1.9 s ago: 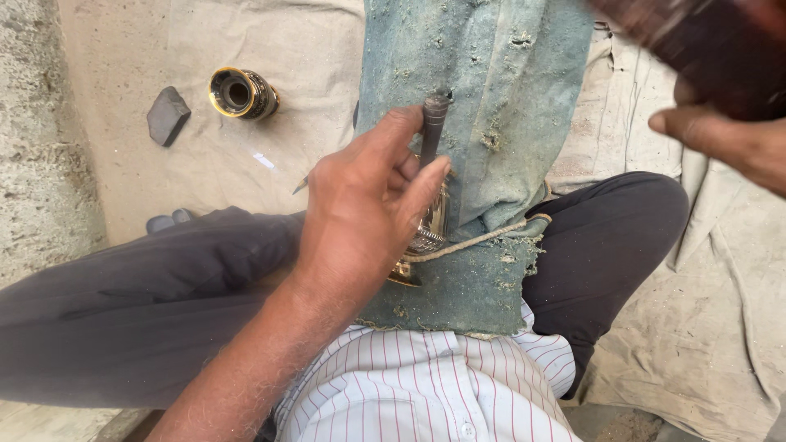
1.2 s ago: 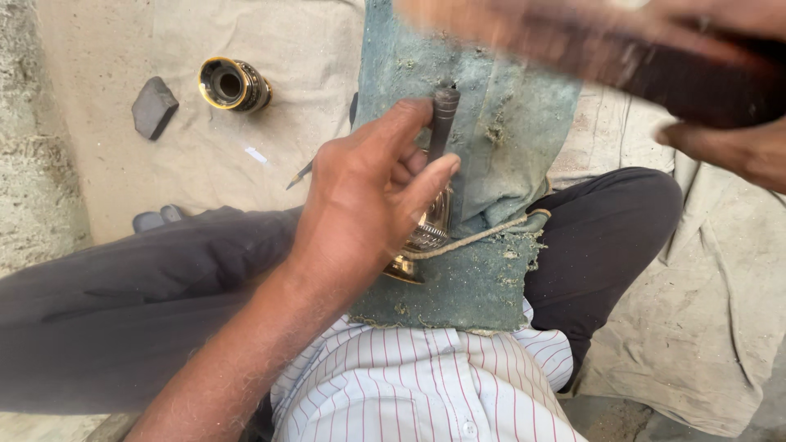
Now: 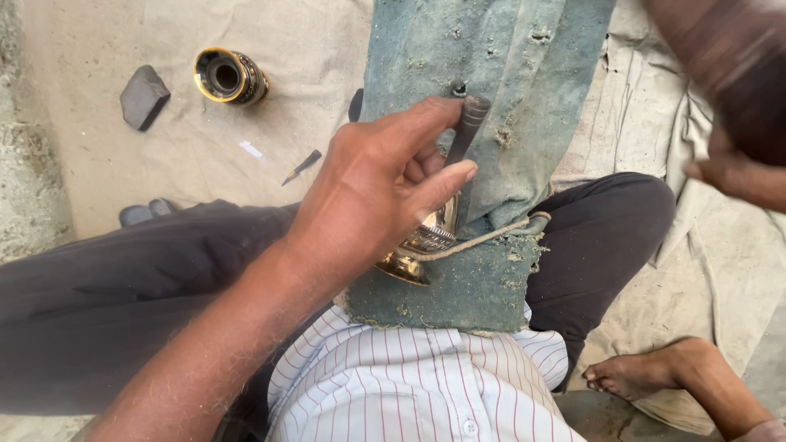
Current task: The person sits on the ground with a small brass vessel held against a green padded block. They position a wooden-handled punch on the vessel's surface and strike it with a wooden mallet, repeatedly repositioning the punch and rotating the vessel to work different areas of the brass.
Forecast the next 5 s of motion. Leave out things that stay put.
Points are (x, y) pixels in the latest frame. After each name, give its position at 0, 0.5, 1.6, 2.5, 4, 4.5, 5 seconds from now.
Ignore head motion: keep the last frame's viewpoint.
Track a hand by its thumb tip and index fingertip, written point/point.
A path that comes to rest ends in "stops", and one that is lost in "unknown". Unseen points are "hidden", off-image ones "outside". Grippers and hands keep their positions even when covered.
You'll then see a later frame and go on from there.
dark-handled engraving punch with rings: (464, 133) (470, 133) (475, 135) (410, 122) (418, 109) stops
flat wooden mallet: (731, 68) (641, 123) (643, 104) (650, 16) outside (577, 42) (576, 27)
left hand: (471, 173)/(466, 109) (470, 173)/(471, 115) (470, 175)/(475, 111) (435, 151)/(415, 141) (435, 146)/(426, 105) (437, 144)/(432, 104) (437, 147)/(433, 105)
right hand: (684, 171)/(682, 90) (676, 179)/(711, 172) (667, 178)/(682, 121) (681, 112)/(712, 96) (621, 96)/(632, 58) (633, 96)/(640, 54) (636, 97)/(637, 47)

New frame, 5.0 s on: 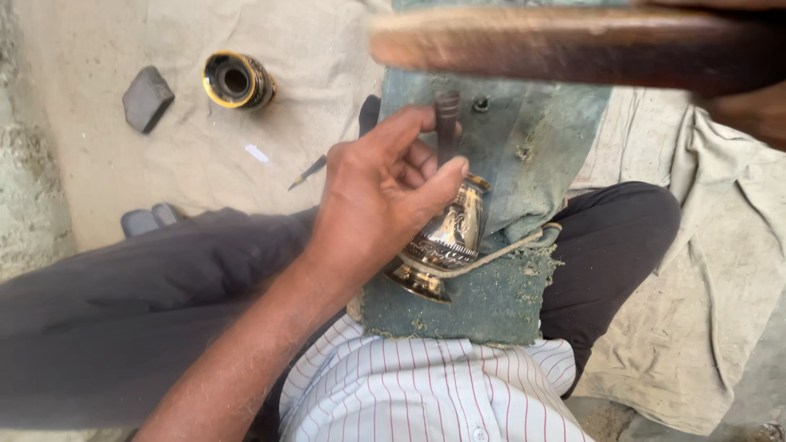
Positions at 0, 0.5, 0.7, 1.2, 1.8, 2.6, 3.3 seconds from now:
dark-handled engraving punch with rings: (447, 130) (447, 134) (444, 135) (442, 136) (439, 137) (464, 156) (473, 151)
flat wooden mallet: (589, 45) (610, 64) (637, 44) outside (640, 47) (696, 62) outside
left hand: (461, 170)/(456, 129) (463, 171)/(459, 124) (465, 174)/(455, 134) (462, 177)/(444, 167) (463, 175)/(449, 154) (483, 192)/(461, 179) (485, 190)/(455, 183)
right hand: (647, 116)/(650, 67) (664, 118)/(660, 67) (683, 121)/(679, 67) (775, 82)/outside (671, 59)/(696, 15) (661, 127)/(664, 53) (746, 111)/outside

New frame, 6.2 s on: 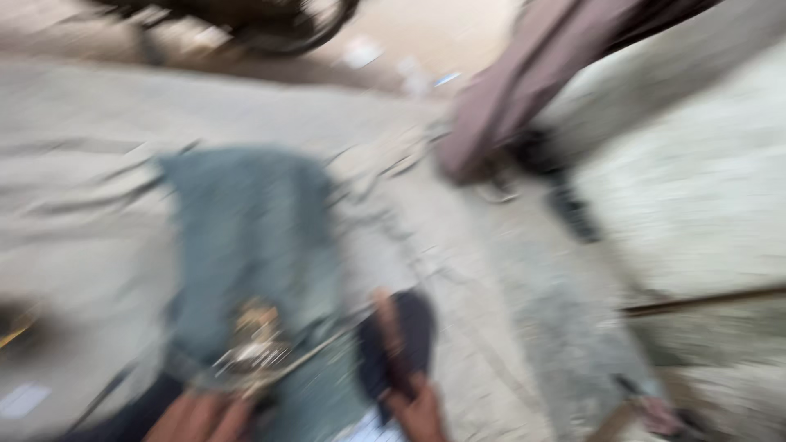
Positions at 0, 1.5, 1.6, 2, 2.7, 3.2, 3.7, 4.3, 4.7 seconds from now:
dark-handled engraving punch with rings: hidden (195, 385) (206, 386) (230, 412) (240, 420) (241, 417) (233, 306) (299, 279) (311, 288)
flat wooden mallet: (394, 344) hidden hidden hidden hidden hidden hidden (385, 357) (399, 319)
engraved brass vessel: (255, 346) (246, 348) (253, 348) (254, 354) (230, 355) (251, 350) stops
left hand: (214, 429)/(221, 394) (212, 389)/(199, 374) (221, 394)/(213, 374) (258, 412)/(239, 404) (243, 429)/(236, 411) (223, 426)/(225, 398) (237, 327)/(236, 308) (296, 299)/(303, 279) (302, 306)/(316, 284)

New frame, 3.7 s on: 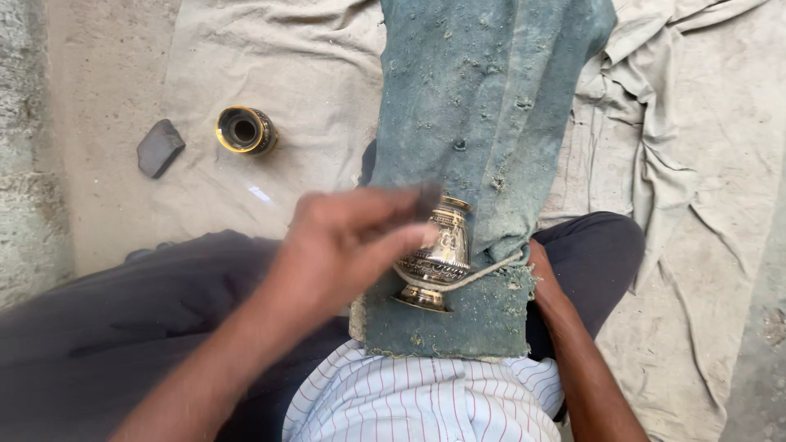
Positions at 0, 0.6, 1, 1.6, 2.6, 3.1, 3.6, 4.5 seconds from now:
dark-handled engraving punch with rings: (426, 204) (512, 185) (521, 199) (513, 186) (521, 210) (495, 177) (514, 195) (499, 175)
flat wooden mallet: hidden (568, 289) (613, 262) (583, 232) (608, 254) (588, 184) (642, 236) (648, 244)
left hand: (425, 234)/(428, 206) (500, 215)/(516, 185) (503, 219)/(529, 193) (495, 207)/(505, 188) (491, 232)/(521, 206) (482, 203)/(496, 173) (503, 222)/(531, 183) (479, 208)/(500, 169)
right hand: (506, 216)/(487, 223) (538, 302)/(546, 277) (546, 301)/(559, 287) (573, 284)/(578, 268) (571, 300)/(581, 287) (609, 247)/(617, 228) (591, 288)/(605, 282) (586, 272)/(609, 235)

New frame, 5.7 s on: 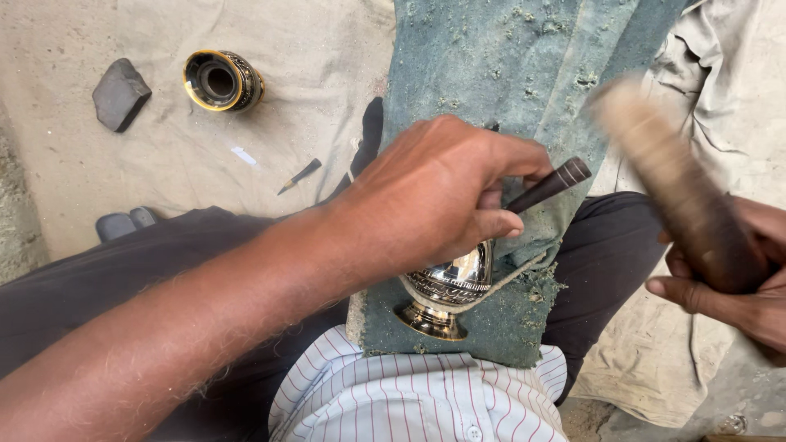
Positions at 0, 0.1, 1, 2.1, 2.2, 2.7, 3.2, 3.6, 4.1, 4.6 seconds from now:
dark-handled engraving punch with rings: (544, 189) (548, 191) (541, 261) (499, 159) (485, 153) (431, 173) (491, 173) (515, 181) (551, 246) (523, 195)
flat wooden mallet: (682, 196) (750, 206) (696, 337) (696, 97) (714, 63) (595, 66) (748, 30) (689, 161) (774, 264) (779, 340)
left hand: (518, 227)/(546, 170) (523, 231)/(550, 175) (499, 280)/(542, 260) (491, 209)/(501, 177) (484, 201)/(491, 162) (456, 200)/(430, 196) (492, 225)/(488, 189) (500, 234)/(515, 182) (509, 276)/(552, 240) (501, 243)/(532, 202)
right hand: (649, 275)/(668, 256) (645, 292)/(663, 274) (635, 364)/(673, 344) (709, 208)/(720, 172) (705, 173)/(700, 128) (657, 91)/(661, 58) (696, 118)/(707, 93) (712, 228)/(733, 211) (662, 321)/(681, 308) (684, 309)/(736, 305)

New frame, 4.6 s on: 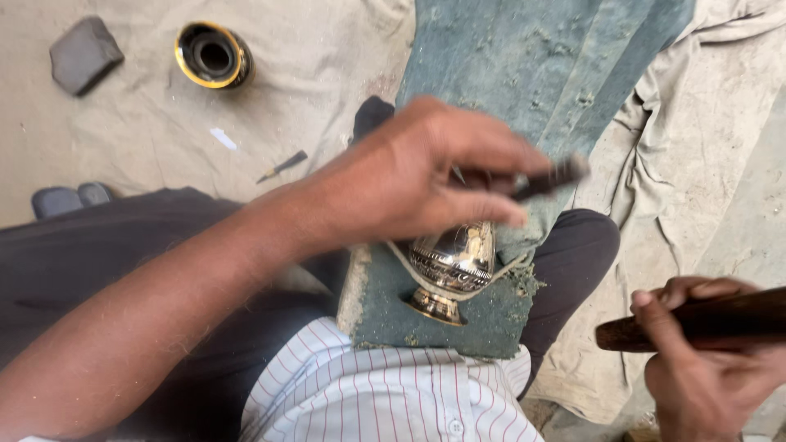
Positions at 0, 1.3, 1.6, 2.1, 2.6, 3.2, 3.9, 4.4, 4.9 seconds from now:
dark-handled engraving punch with rings: (540, 183) (523, 163) (515, 165) (472, 159) (441, 172) (456, 189) (527, 193) (557, 264) (561, 250)
flat wooden mallet: (712, 322) (724, 190) (649, 184) (599, 121) (574, 94) (561, 115) (649, 195) (708, 328) (678, 343)
left hand: (518, 224)/(546, 190) (505, 208)/(526, 168) (502, 207)/(516, 166) (480, 199)/(472, 168) (463, 204)/(444, 197) (478, 214)/(453, 212) (515, 238)/(527, 200) (522, 286)/(563, 258) (534, 279)/(587, 234)
right hand: (640, 299)/(681, 295) (658, 260)/(657, 212) (657, 249)/(647, 192) (647, 156)/(650, 119) (637, 126)/(642, 94) (634, 134)/(639, 110) (652, 271)/(663, 227) (622, 338)/(642, 331) (595, 353)/(616, 315)

